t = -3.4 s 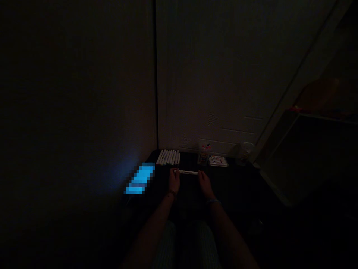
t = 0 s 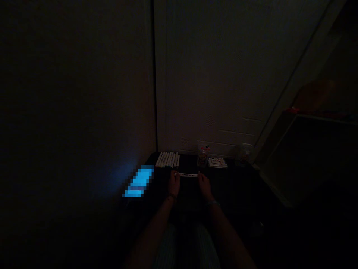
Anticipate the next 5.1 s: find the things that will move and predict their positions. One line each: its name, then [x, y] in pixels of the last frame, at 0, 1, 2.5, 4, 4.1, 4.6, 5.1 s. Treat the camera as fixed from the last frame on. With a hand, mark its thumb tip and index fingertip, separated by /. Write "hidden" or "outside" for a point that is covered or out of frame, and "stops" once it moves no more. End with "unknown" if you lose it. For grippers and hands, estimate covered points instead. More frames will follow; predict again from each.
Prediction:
left hand: [179, 173]/[179, 174] [181, 173]/[179, 172] [187, 175]/[187, 176] [178, 173]/[179, 173] [179, 173]/[179, 172] [179, 173]/[179, 173] [179, 174]/[180, 175]

